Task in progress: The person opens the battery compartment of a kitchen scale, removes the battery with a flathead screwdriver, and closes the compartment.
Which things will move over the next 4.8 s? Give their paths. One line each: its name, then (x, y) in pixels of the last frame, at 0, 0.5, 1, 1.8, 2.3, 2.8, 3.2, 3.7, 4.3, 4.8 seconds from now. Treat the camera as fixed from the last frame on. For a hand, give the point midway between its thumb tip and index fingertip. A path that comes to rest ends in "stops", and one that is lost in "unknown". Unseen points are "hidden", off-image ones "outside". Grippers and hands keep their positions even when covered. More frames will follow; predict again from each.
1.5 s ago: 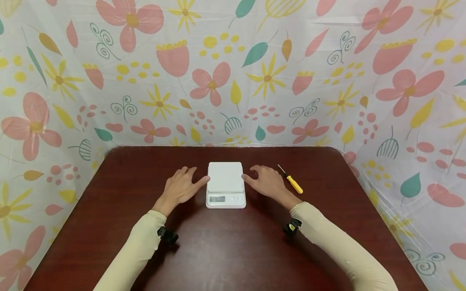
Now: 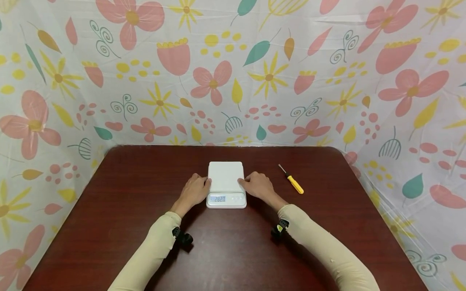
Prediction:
white kitchen scale: (226, 184) (227, 184) (227, 183) (227, 182) (228, 177) (229, 172) (229, 171) (230, 176) (230, 185) (229, 187)

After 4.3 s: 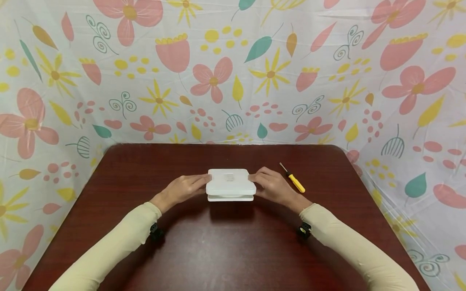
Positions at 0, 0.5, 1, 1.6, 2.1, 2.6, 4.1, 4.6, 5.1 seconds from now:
white kitchen scale: (231, 184) (230, 187) (229, 189) (229, 193) stops
left hand: (218, 183) (216, 182) (217, 186) (217, 188) (217, 189) (215, 187) (219, 165) (221, 171) (221, 172)
right hand: (257, 184) (257, 185) (257, 187) (256, 191) (256, 194) (259, 193) (259, 212) (254, 217) (254, 217)

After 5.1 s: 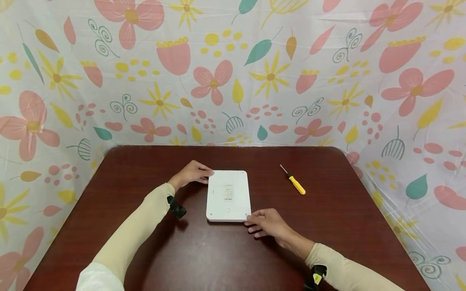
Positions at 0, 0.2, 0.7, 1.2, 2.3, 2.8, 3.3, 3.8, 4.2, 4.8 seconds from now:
left hand: (221, 173) (220, 173) (215, 174) (208, 186) (212, 204) (211, 203) (205, 191) (205, 181) (212, 185) (212, 186)
right hand: (254, 219) (255, 218) (261, 207) (265, 188) (257, 169) (256, 171) (258, 170) (265, 172) (264, 176) (235, 195)

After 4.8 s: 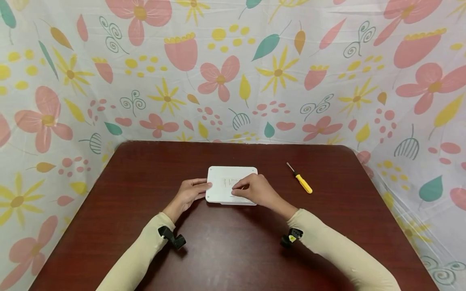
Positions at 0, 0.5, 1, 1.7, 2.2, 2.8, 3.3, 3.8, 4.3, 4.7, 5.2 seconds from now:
small white battery cover: (230, 194) (229, 194) (229, 194) (230, 192) (229, 187) (249, 170) (286, 161) (305, 166) (309, 171) stops
right hand: (240, 192) (239, 195) (240, 198) (244, 197) (244, 192) (261, 169) (299, 160) (318, 164) (322, 169) (324, 171) (316, 174)

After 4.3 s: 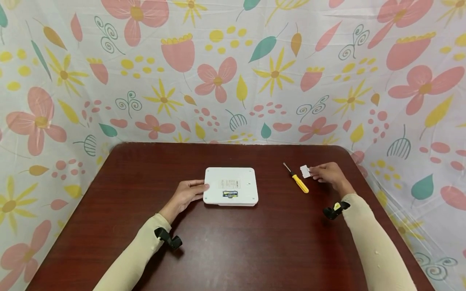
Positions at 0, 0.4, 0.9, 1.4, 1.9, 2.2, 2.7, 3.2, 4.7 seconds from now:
yellow-handled flathead screwdriver: (297, 179) (297, 179) (297, 179) (296, 178) (296, 178) (291, 173) (273, 176) (259, 183) (241, 188)
right hand: (318, 169) (320, 171) (312, 174) (303, 182) (303, 182) (299, 176) (282, 179) (272, 187) (254, 185)

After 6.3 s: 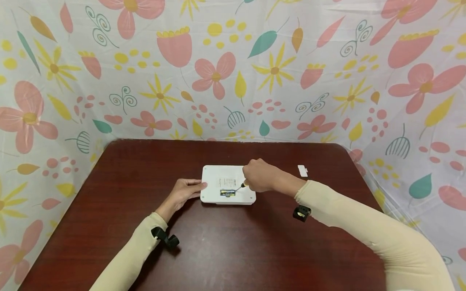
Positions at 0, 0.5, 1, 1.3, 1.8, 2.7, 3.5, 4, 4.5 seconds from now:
yellow-handled flathead screwdriver: (244, 185) (247, 184) (251, 185) (253, 185) (255, 186) stops
right hand: (257, 183) (260, 185) (264, 187) (263, 187) (264, 188) (265, 189) (265, 189) (268, 187) (270, 188)

